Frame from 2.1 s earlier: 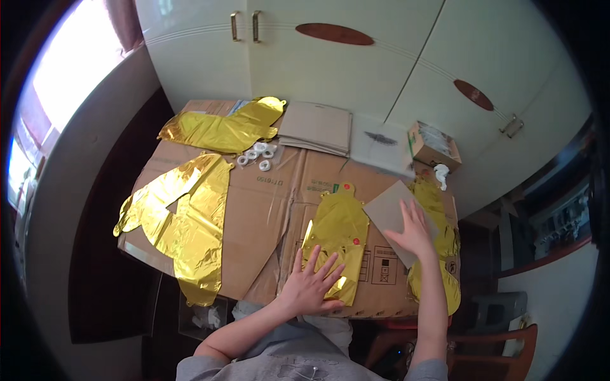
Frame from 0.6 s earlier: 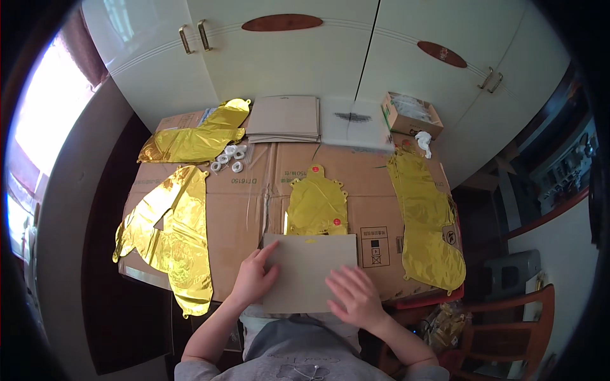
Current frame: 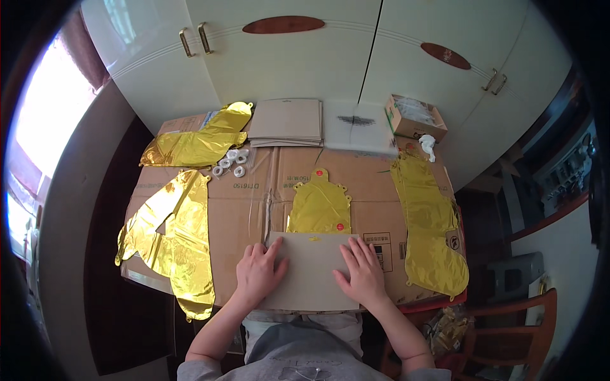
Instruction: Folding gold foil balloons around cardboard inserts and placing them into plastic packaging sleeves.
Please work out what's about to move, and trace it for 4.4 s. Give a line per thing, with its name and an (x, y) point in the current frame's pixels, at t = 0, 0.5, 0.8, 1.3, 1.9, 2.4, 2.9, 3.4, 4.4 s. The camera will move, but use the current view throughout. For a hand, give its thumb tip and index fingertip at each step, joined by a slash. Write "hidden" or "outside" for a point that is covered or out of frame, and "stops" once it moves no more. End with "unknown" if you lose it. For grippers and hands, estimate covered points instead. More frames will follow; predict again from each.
long gold foil balloon with red stickers: (319, 210) (319, 210) (319, 210) (319, 210) (319, 210) (318, 205) (322, 221) (313, 257) (317, 258)
left hand: (284, 261)/(279, 239) (279, 258)/(276, 237) (279, 258)/(274, 238) (326, 293)/(323, 258) (328, 289)/(323, 255) (328, 289)/(323, 255) (330, 288)/(323, 255) (321, 291)/(323, 261) (316, 287)/(318, 259)
right hand: (337, 272)/(344, 246) (337, 272)/(345, 245) (335, 273)/(340, 248) (336, 272)/(340, 247) (342, 223)/(353, 202) (334, 224)/(334, 212) (340, 234)/(341, 223) (334, 251)/(325, 244) (332, 267)/(326, 262)

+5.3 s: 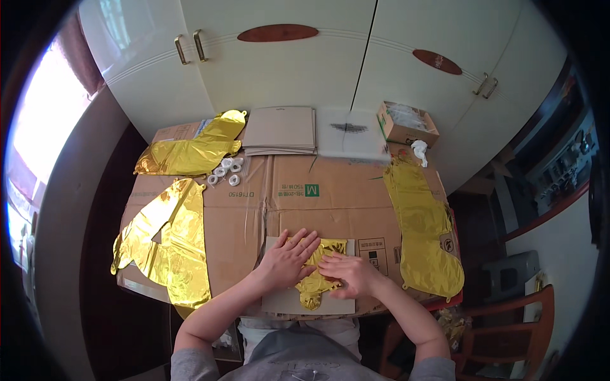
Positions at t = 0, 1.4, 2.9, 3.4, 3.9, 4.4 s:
left hand: (313, 267)/(316, 237) (321, 260)/(335, 240) (315, 265)/(326, 235) (313, 255)/(324, 227) (278, 243)/(282, 226) (306, 320)/(310, 290)
right hand: (328, 286)/(322, 271) (326, 323)/(322, 303) (353, 248)/(351, 239) (344, 239)/(343, 238) (348, 237)/(348, 234) (346, 240)/(342, 232)

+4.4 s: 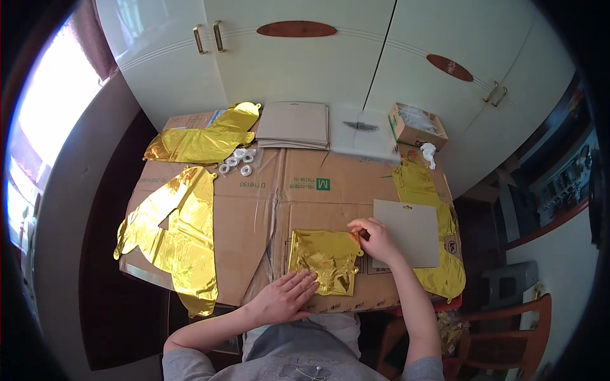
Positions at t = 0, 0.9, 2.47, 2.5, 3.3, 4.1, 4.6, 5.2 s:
long gold foil balloon with red stickers: (324, 261) (323, 232) (316, 219) (316, 220) (323, 247) stops
left hand: (311, 314)/(317, 284) (313, 321)/(316, 282) (300, 272)/(291, 232) (297, 272)/(293, 232) (316, 280)/(332, 258) (322, 281)/(338, 254) unknown
right hand: (355, 237)/(351, 228) (339, 203)/(349, 206) (356, 239)/(354, 233) (360, 247)/(357, 243) (362, 320)/(364, 317) (359, 318)/(351, 319) (361, 323)/(353, 325) (361, 323)/(354, 329)

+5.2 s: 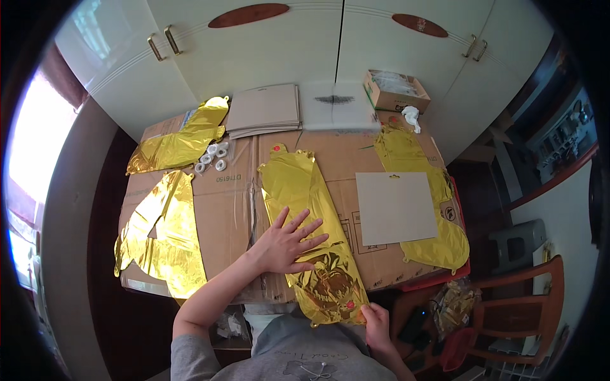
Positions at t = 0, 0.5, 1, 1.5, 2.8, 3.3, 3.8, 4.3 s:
grey cardboard insert sheet: (396, 208) (396, 208) (396, 208) (396, 208) (396, 208) (396, 208) (393, 200) (313, 202)
left hand: (314, 267)/(327, 235) (315, 267)/(327, 234) (316, 267)/(327, 233) (312, 261)/(325, 228) (309, 269)/(318, 233) (312, 249)/(315, 216) (321, 235)/(327, 202) (280, 212)/(261, 173)
right hand: (362, 306)/(356, 312) (361, 309)/(361, 319) (361, 311)/(361, 322) (356, 308)/(355, 318) (390, 244)/(375, 219) (398, 227)/(395, 193) (414, 199)/(419, 183) (351, 199)/(355, 176)

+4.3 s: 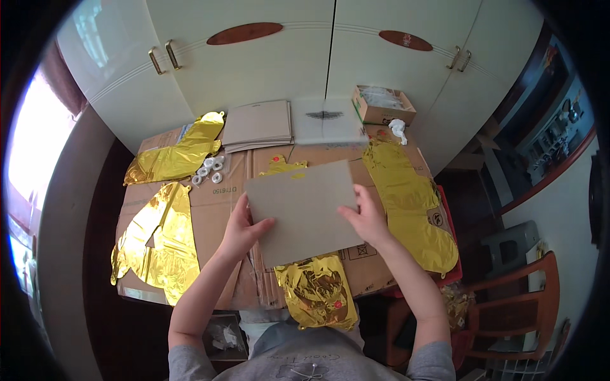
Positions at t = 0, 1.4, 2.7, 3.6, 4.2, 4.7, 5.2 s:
grey cardboard insert sheet: (305, 211) (294, 218) (294, 218) (294, 218) (294, 228) (294, 231) (293, 234)
long gold foil balloon with red stickers: (312, 276) (312, 276) (297, 214) (294, 212) (295, 219) (297, 222) (296, 225)
left hand: (274, 221)/(255, 185) (302, 246)/(314, 234) (294, 241)/(299, 225) (332, 287)/(323, 251) (333, 289)/(328, 251) (330, 277)/(321, 244) (330, 274)/(323, 243)
right hand: (340, 208)/(344, 187) (326, 253)/(317, 235) (311, 212)/(315, 203) (308, 210)/(311, 193) (307, 199)/(311, 182) (310, 197)/(315, 182) (313, 216)/(311, 197)

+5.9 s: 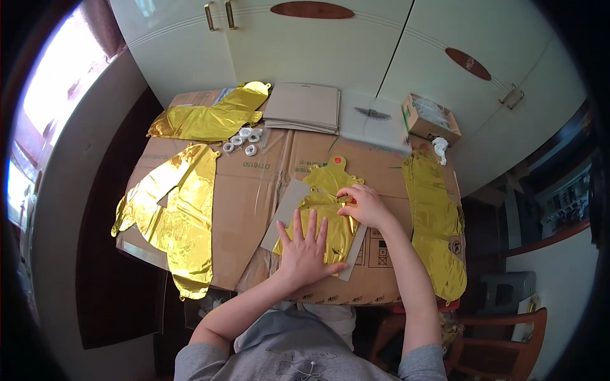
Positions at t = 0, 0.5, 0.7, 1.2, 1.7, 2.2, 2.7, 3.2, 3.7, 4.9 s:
grey cardboard insert sheet: (315, 229) (316, 228) (316, 228) (316, 228) (316, 228) (316, 228) (316, 228) (316, 228) (316, 228) (416, 214)
left hand: (344, 266)/(322, 218) (347, 245)/(328, 204) (346, 243)/(328, 203) (317, 236)/(313, 206) (299, 301)/(293, 260) (310, 310)/(308, 264) (321, 315)/(335, 276) (337, 307)/(345, 268) (344, 289)/(346, 249) (340, 280)/(332, 241)
right hand: (340, 212)/(340, 195) (340, 211)/(341, 195) (340, 210)/(341, 195) (337, 218)/(342, 196) (335, 217)/(340, 193) (334, 216)/(338, 194) (333, 216)/(337, 195) (334, 216)/(338, 195) (336, 202)/(341, 191) (450, 214)/(449, 213)

